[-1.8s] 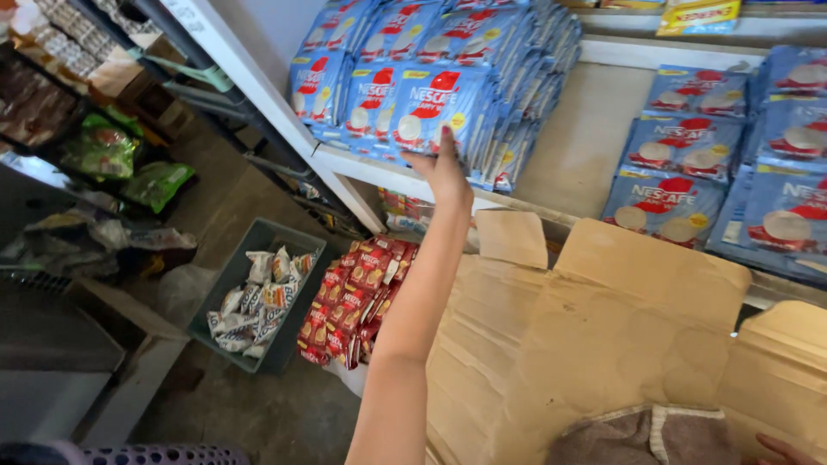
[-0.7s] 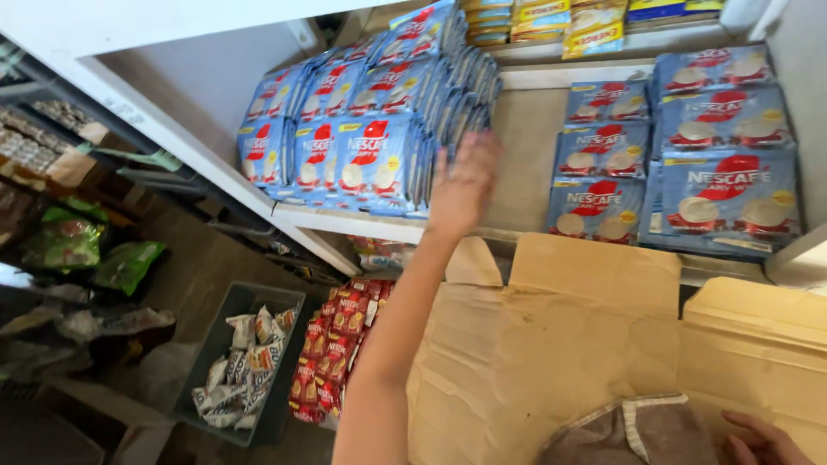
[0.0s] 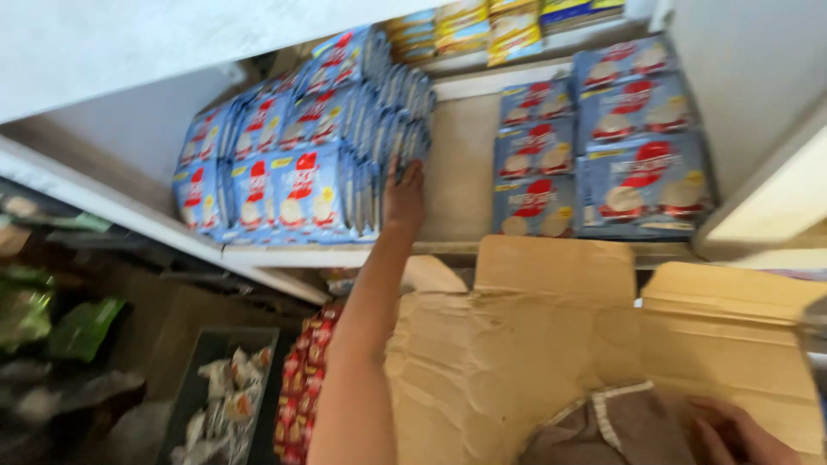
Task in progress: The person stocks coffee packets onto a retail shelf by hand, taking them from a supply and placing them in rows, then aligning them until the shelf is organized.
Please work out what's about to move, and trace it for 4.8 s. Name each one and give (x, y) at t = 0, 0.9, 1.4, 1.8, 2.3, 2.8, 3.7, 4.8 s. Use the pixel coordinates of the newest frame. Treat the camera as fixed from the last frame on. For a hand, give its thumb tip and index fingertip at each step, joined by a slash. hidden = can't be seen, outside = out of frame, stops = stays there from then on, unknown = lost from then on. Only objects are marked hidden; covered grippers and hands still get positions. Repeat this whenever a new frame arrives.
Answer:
bundle of blue Nescafe sachet strips: (637, 136) (637, 136) (637, 136) (637, 136) (643, 120) (636, 123) (624, 112) (614, 139)
left hand: (419, 195)/(421, 173) (529, 245)/(524, 215) (575, 260)/(551, 200) (584, 220)/(571, 183) (628, 180)/(572, 170) (627, 185)/(582, 180) (584, 131)/(597, 128) (593, 183)/(589, 176)
right hand: (717, 433)/(714, 410) (680, 417)/(673, 387) (697, 359)/(690, 321) (666, 256)/(669, 219) (649, 179)/(693, 126) (640, 188)/(674, 137) (727, 189)/(680, 184) (641, 136)/(669, 157)

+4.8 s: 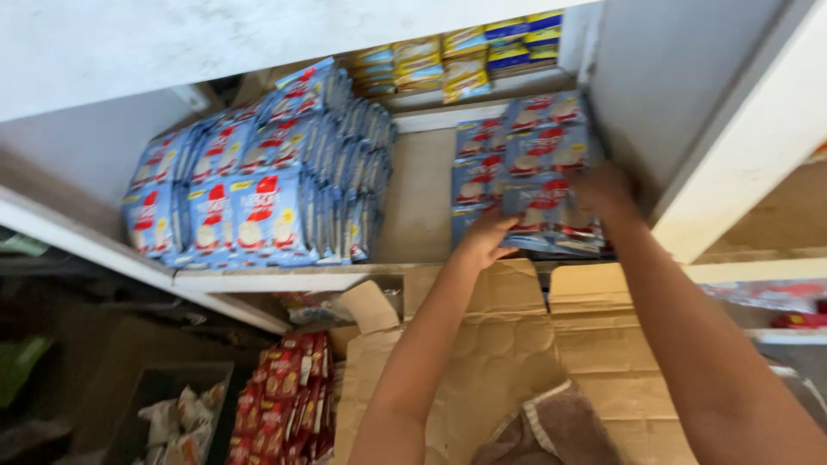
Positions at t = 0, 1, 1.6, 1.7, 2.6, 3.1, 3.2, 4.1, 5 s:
bundle of blue Nescafe sachet strips: (545, 174) (540, 182) (517, 245) (522, 263) (559, 388) (560, 385) (565, 382) (616, 419) (661, 451)
left hand: (520, 213)/(518, 207) (504, 216)/(510, 209) (424, 190)/(483, 196) (413, 198)/(481, 198) (521, 422)/(533, 380) (515, 430)/(511, 374) (520, 429)/(520, 375) outside/(451, 317) outside/(567, 455)
right hand: (561, 172)/(587, 191) (556, 161)/(553, 160) (539, 212)/(528, 204) (547, 236)/(536, 219) (632, 332)/(583, 330) (600, 385)/(584, 347) (602, 384)/(585, 352) (655, 418)/(648, 384) (724, 401)/(715, 377)

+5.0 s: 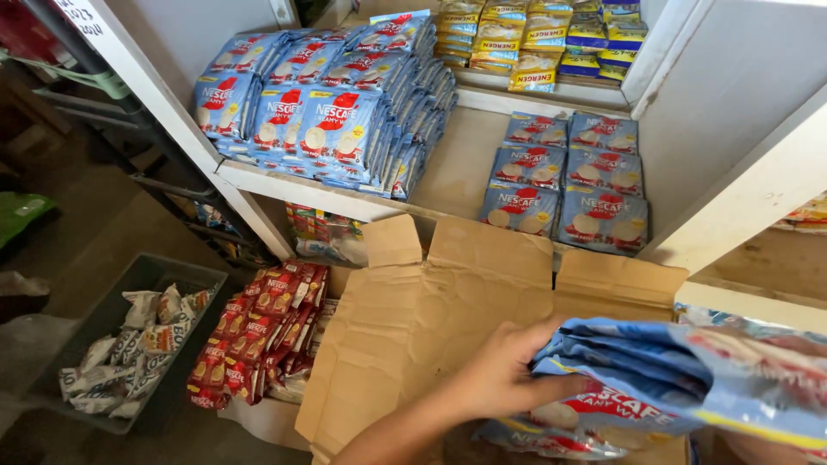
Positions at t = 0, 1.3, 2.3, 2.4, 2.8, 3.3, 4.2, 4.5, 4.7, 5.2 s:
bundle of blue Nescafe sachet strips: (653, 385) (663, 323) (662, 325) (662, 326) (640, 297) (378, 113) (296, 62) (298, 70) stops
left hand: (583, 390)/(595, 339) (568, 421)/(559, 308) (550, 413)/(561, 386) (550, 417)/(567, 382) (519, 401)/(528, 339) (300, 226)/(295, 200) (243, 107)/(212, 118) (263, 104)/(217, 115) (267, 109)/(215, 112) (267, 112)/(207, 118)
right hand: (710, 372)/(705, 357) (704, 352)/(709, 321) (704, 346)/(706, 314) (704, 346)/(709, 312) (682, 311)/(686, 283) (382, 65)/(383, 39) (300, 12)/(305, 5) (297, 16)/(313, 17) (313, 10)/(342, 2) (314, 37)/outside

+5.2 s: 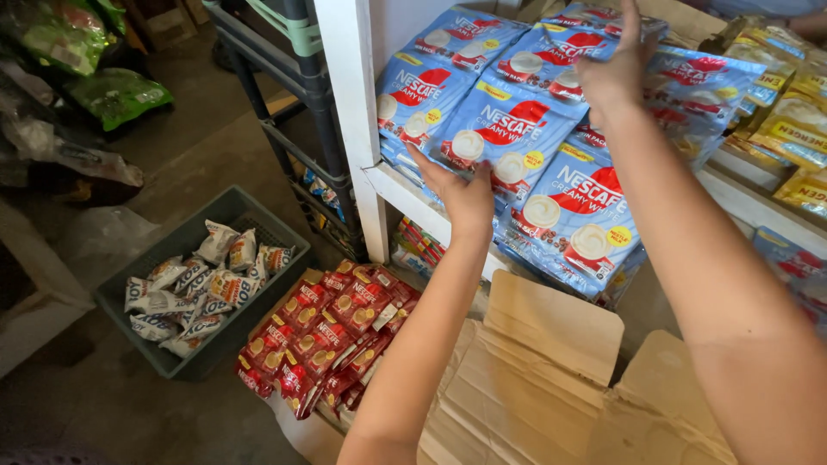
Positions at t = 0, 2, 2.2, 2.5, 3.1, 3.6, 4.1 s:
bundle of blue Nescafe sachet strips: (532, 101) (518, 122) stops
left hand: (485, 164)/(406, 144) (471, 192)/(436, 194) (456, 203)/(428, 199) (458, 282)/(409, 253) outside outside outside
right hand: (577, 66)/outside (568, 97)/(574, 69) unknown

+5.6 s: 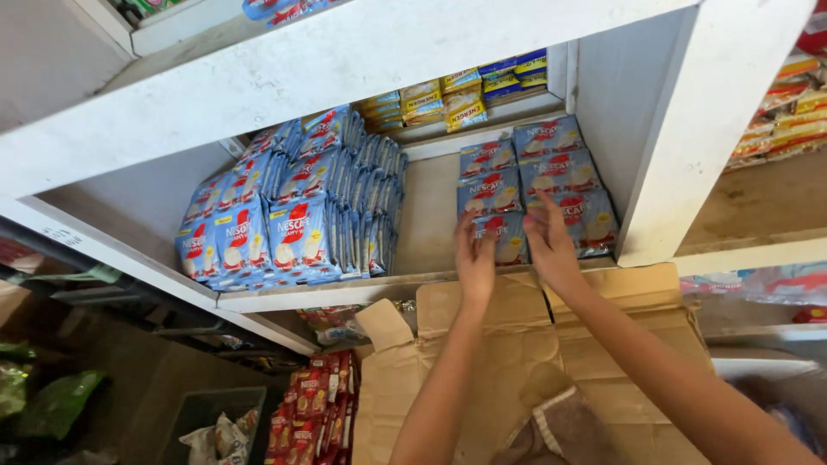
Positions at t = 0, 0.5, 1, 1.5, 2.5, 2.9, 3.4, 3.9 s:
bundle of blue Nescafe sachet strips: (491, 200) (489, 200) (492, 202) (493, 201) (479, 207) (487, 279) (484, 308) (474, 300)
left hand: (492, 234)/(474, 213) (485, 231)/(445, 221) (480, 218)/(472, 226) (485, 219)/(473, 209) (453, 202)/(460, 206) (460, 266)/(456, 252) (454, 356)/(436, 310) (415, 393)/(424, 358)
right hand: (528, 224)/(541, 193) (532, 222)/(535, 201) (533, 223)/(537, 202) (533, 226)/(537, 205) (548, 207)/(533, 212) (536, 209)/(498, 221) (508, 238)/(491, 242) (492, 236)/(473, 236)

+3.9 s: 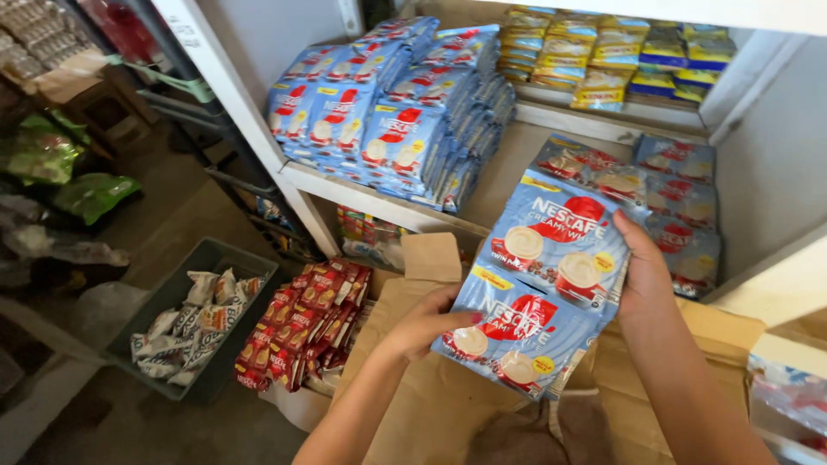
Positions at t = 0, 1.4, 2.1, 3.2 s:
bundle of blue Nescafe sachet strips: (543, 271) (555, 349) (551, 294) (428, 119)
left hand: (474, 318)/(487, 295) (473, 460)/(474, 415) (480, 388)/(476, 343) (390, 175)/(384, 163)
right hand: (618, 216)/(593, 209) (631, 293)/(601, 286) (632, 235)/(602, 226) (485, 48)/(469, 47)

